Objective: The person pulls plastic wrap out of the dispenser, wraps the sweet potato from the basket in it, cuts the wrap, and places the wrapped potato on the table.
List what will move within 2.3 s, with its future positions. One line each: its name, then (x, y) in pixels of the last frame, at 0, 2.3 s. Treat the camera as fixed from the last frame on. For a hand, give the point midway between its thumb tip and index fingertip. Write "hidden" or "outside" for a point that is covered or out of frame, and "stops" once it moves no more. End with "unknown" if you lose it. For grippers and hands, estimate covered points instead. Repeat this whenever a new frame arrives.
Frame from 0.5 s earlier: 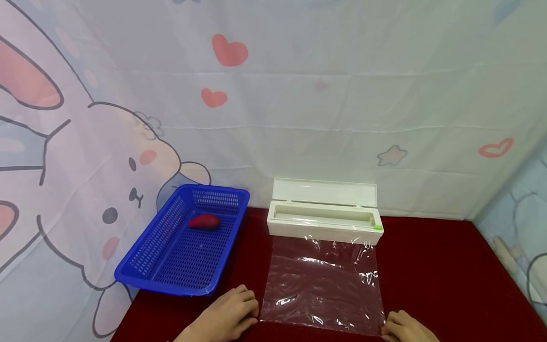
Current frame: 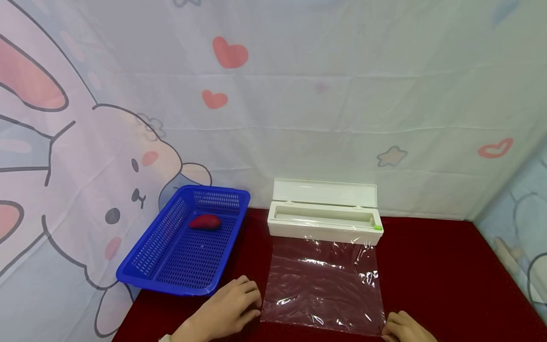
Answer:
left hand: (258, 301) (251, 247)

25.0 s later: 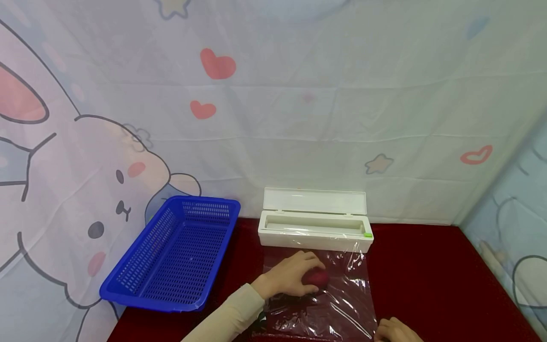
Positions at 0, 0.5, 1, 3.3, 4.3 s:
left hand: (316, 272) (309, 271) (299, 274) (257, 329) (255, 314)

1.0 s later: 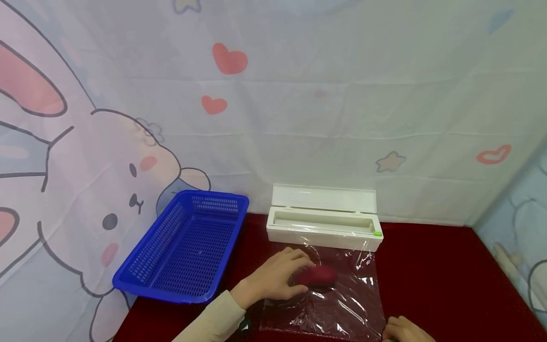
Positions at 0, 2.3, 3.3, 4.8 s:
clear plastic wrap sheet: (324, 293) (324, 292) (324, 289) (324, 276)
left hand: (307, 270) (264, 323) (262, 309) (263, 285)
right hand: (374, 334) (376, 333) (381, 326) (381, 306)

